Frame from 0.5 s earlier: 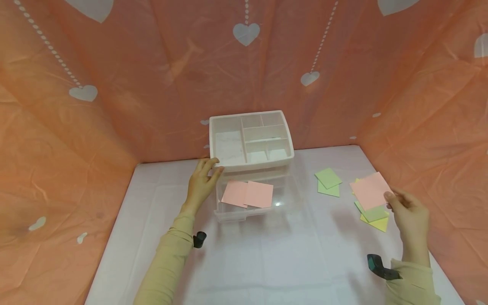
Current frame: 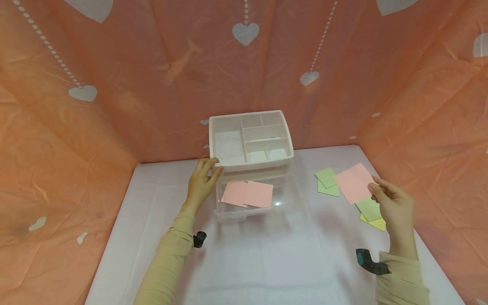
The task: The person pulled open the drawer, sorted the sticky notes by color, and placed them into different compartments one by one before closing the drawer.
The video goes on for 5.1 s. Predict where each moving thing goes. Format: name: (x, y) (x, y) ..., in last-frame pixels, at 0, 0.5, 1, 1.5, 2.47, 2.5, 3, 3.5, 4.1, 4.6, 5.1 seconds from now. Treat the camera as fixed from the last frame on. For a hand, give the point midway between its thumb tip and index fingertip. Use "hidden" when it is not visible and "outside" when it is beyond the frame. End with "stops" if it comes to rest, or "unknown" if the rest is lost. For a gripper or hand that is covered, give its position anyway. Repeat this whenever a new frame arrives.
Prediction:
pink sticky note pad: (355, 183) (329, 174) (289, 174) (270, 185) stops
right hand: (367, 180) (340, 170) (300, 168) (278, 177) (275, 179) (275, 179) (277, 179) (273, 190) (263, 212) (258, 221) (260, 217)

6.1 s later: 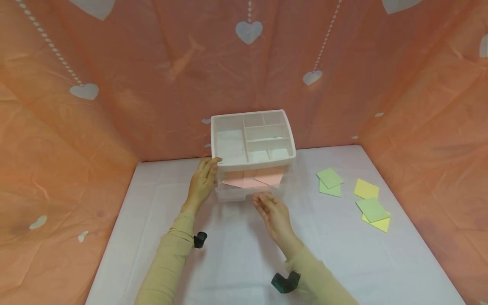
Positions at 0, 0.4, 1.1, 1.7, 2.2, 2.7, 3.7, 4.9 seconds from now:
clear plastic drawer: (252, 182) (254, 176) stops
clear plastic drawer: hidden hidden (253, 186) (253, 186) (253, 186) (254, 186) (254, 190) (254, 203)
right hand: (257, 195) (255, 186) (255, 177) (257, 179) (259, 186) (256, 187) (256, 192) (258, 206)

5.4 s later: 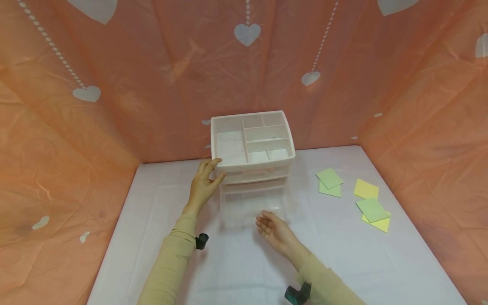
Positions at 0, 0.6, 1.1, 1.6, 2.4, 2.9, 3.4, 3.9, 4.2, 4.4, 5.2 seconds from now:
right hand: (259, 213) (260, 219) (262, 222) (261, 223) (275, 218) (315, 194) (351, 193) (378, 204) (379, 211) (378, 215) (384, 215)

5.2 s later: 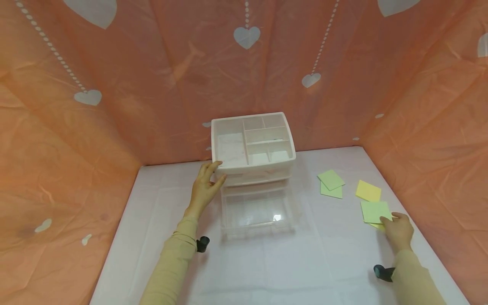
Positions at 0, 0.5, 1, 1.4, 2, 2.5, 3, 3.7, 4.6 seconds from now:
green sticky note pad: (376, 212) (373, 203) (354, 188) (329, 182) (287, 189) (257, 196) (244, 202) (241, 207) (242, 206)
right hand: (387, 217) (380, 209) (364, 195) (341, 188) (299, 190) (269, 194) (254, 198) (250, 201) (254, 198)

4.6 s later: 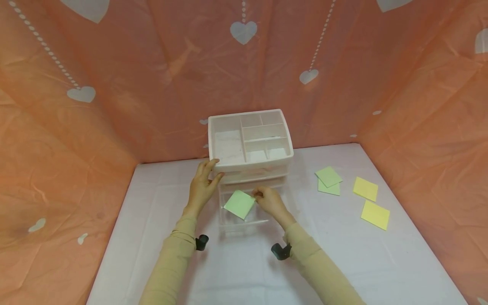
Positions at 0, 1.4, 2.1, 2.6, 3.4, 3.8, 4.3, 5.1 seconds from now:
right hand: (251, 196) (303, 172) (326, 169) (334, 176) (331, 183) (330, 185) (333, 184) (341, 185)

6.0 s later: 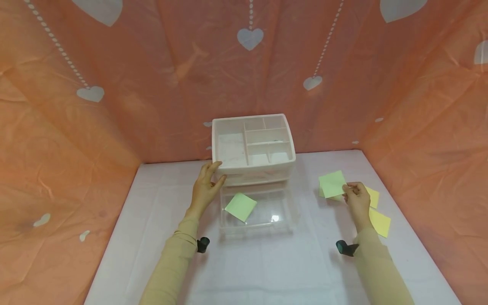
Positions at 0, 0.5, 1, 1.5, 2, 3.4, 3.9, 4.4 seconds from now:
green sticky note pad: (332, 184) (330, 180) (325, 178) (309, 180) (287, 186) (251, 202) (251, 206) (252, 207)
right hand: (342, 186) (341, 181) (336, 179) (320, 179) (297, 182) (260, 194) stops

